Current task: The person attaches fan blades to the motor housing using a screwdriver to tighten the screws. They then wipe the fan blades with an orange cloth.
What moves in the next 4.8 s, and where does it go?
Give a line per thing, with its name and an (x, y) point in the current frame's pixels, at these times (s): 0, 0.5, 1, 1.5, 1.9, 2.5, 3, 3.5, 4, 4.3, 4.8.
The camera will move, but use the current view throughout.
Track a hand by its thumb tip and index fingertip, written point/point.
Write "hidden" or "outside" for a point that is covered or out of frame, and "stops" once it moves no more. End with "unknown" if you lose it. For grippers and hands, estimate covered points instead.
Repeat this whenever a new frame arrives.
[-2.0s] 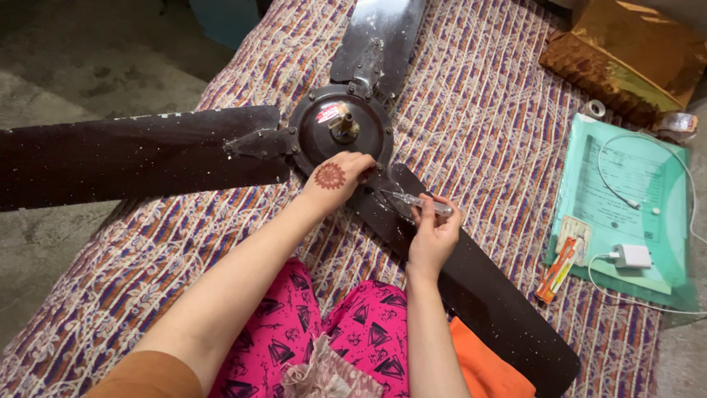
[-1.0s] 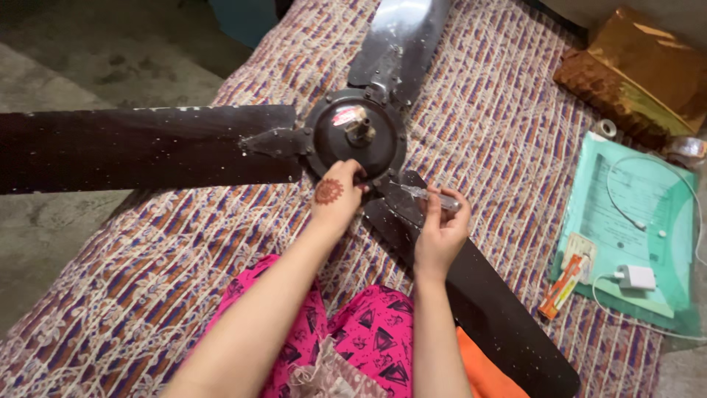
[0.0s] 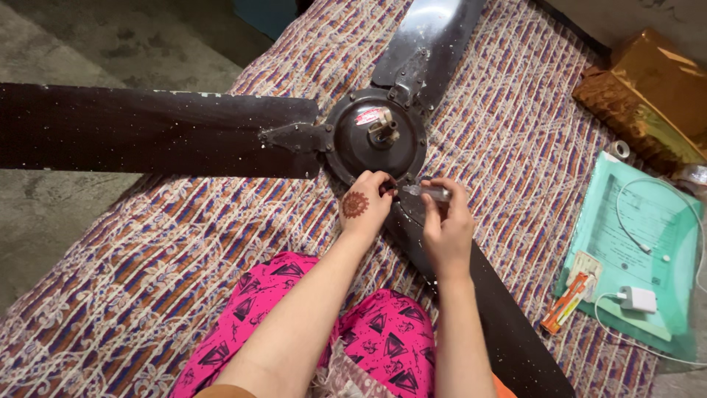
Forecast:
left hand: (393, 192)/(392, 184) (395, 191)/(393, 184) (395, 190)/(395, 183) (398, 193)/(392, 184) (394, 191)/(390, 186) (393, 192)/(392, 185) (399, 195)/(394, 176) (404, 197)/(411, 180) (345, 182)/(351, 186) (345, 177)/(352, 181) (339, 177)/(347, 175)
right hand: (427, 196)/(434, 183) (426, 183)/(439, 171) (414, 180)/(438, 169) (415, 163)/(440, 184) (420, 192)/(422, 178) (404, 177)/(423, 168) (432, 156)/(452, 186) (424, 199)/(430, 188) (422, 194)/(431, 185) (422, 195)/(423, 186) (421, 184)/(429, 194)

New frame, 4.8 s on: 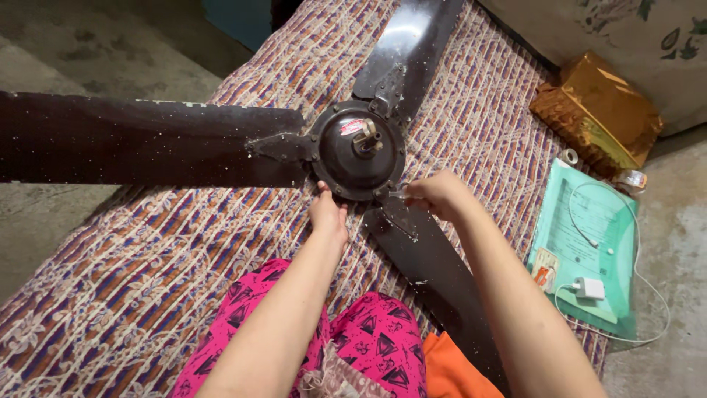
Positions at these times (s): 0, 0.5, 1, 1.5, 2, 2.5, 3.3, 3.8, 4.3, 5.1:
clear-handled screwdriver: (405, 193) hidden hidden hidden (399, 192) (410, 224) (398, 190) (380, 186) (394, 190) (416, 195)
left hand: (324, 184)/(331, 182) (321, 182)/(333, 185) (321, 182)/(328, 181) (320, 182)/(330, 179) (322, 179)/(333, 178) (356, 175)/(349, 169) (364, 185)/(333, 193) (363, 185)/(333, 193) (359, 183)/(333, 190) (359, 183)/(327, 190)
right hand: (405, 191)/(413, 200) (390, 194)/(392, 192) (395, 189)/(398, 187) (380, 189)/(380, 194) (396, 196)/(411, 198) (412, 235)/(416, 223) (407, 197)/(400, 189) (395, 199)/(402, 198) (378, 203)/(385, 205) (423, 204)/(421, 194)

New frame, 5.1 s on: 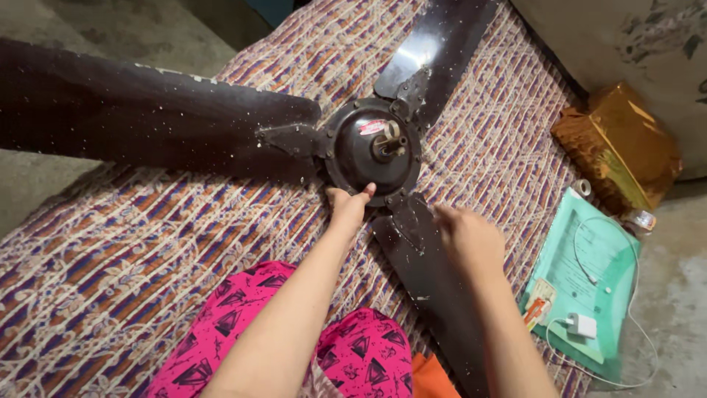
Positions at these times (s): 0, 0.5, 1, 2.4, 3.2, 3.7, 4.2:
clear-handled screwdriver: (435, 212) (427, 199) (418, 195) (420, 198) (454, 142) (432, 114) (423, 117)
right hand: (441, 223)/(440, 211) (430, 207)/(426, 199) (430, 202)/(436, 204) (426, 203)/(430, 197) (458, 141)/(455, 141) (448, 113)/(440, 114) (435, 121)/(437, 125)

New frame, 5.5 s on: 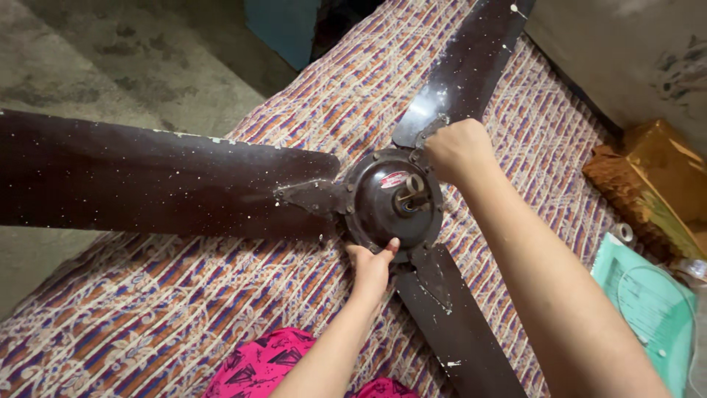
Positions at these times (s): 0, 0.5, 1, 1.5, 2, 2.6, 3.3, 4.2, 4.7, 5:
clear-handled screwdriver: hidden (451, 167) (445, 171) (442, 171) (437, 164) (448, 162) (440, 156) (431, 156) (431, 151) (444, 156)
right hand: (449, 162)/(453, 164) (458, 172)/(458, 174) (457, 176)/(455, 175) (461, 178)/(466, 185) (445, 164)/(454, 152) (448, 169)/(449, 158) (445, 163)/(442, 156) (446, 160)/(452, 164) (431, 156)/(436, 153) (447, 162)/(443, 153)

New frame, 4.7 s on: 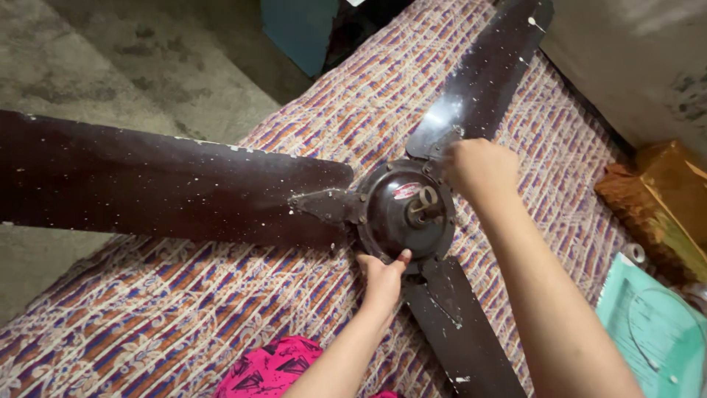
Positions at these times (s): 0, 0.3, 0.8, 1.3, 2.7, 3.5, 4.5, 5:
clear-handled screwdriver: (445, 161) (458, 166) (448, 166) (434, 162) (383, 195) (367, 203) stops
left hand: (407, 250)/(371, 246) (407, 249)/(369, 246) (407, 250)/(365, 245) (408, 249)/(370, 248) (407, 252)/(379, 243) (400, 248)/(378, 231) (405, 250)/(369, 247) (403, 251)/(371, 247)
right hand: (445, 166)/(450, 163) (461, 173)/(458, 163) (456, 174)/(456, 172) (451, 162)/(455, 162) (402, 201)/(388, 193) (370, 210)/(384, 211) (391, 204)/(380, 199) (385, 203)/(380, 204)

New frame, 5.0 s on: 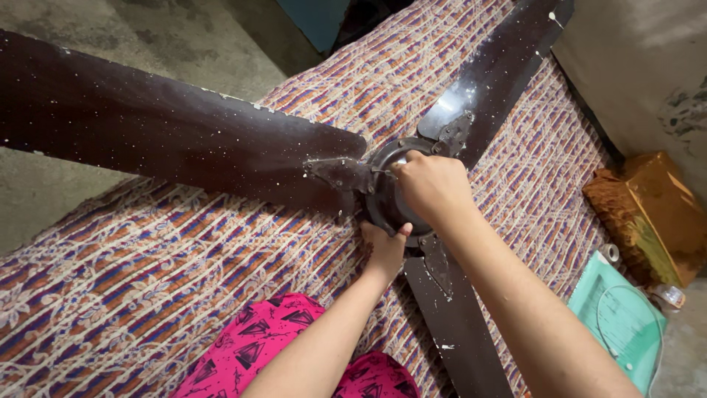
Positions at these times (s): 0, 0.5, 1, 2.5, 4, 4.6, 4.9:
dark brown three-blade ceiling fan: (404, 190) (402, 189) (402, 191) (403, 190) (403, 189) (424, 204) (427, 215)
clear-handled screwdriver: (391, 171) (372, 167) (366, 163) hidden (548, 367) (552, 390) (552, 390)
left hand: (407, 228)/(377, 221) (404, 223)/(368, 215) (403, 225)/(373, 225) (402, 220)/(373, 217) (348, 212)/(353, 219) (317, 198)/(312, 195) (327, 199)/(323, 202)
right hand: (406, 176)/(399, 177) (395, 175)/(401, 181) (387, 165)/(390, 168) (391, 196)/(396, 198) (518, 354)/(550, 346) (440, 361)/(491, 310) (433, 371)/(484, 324)

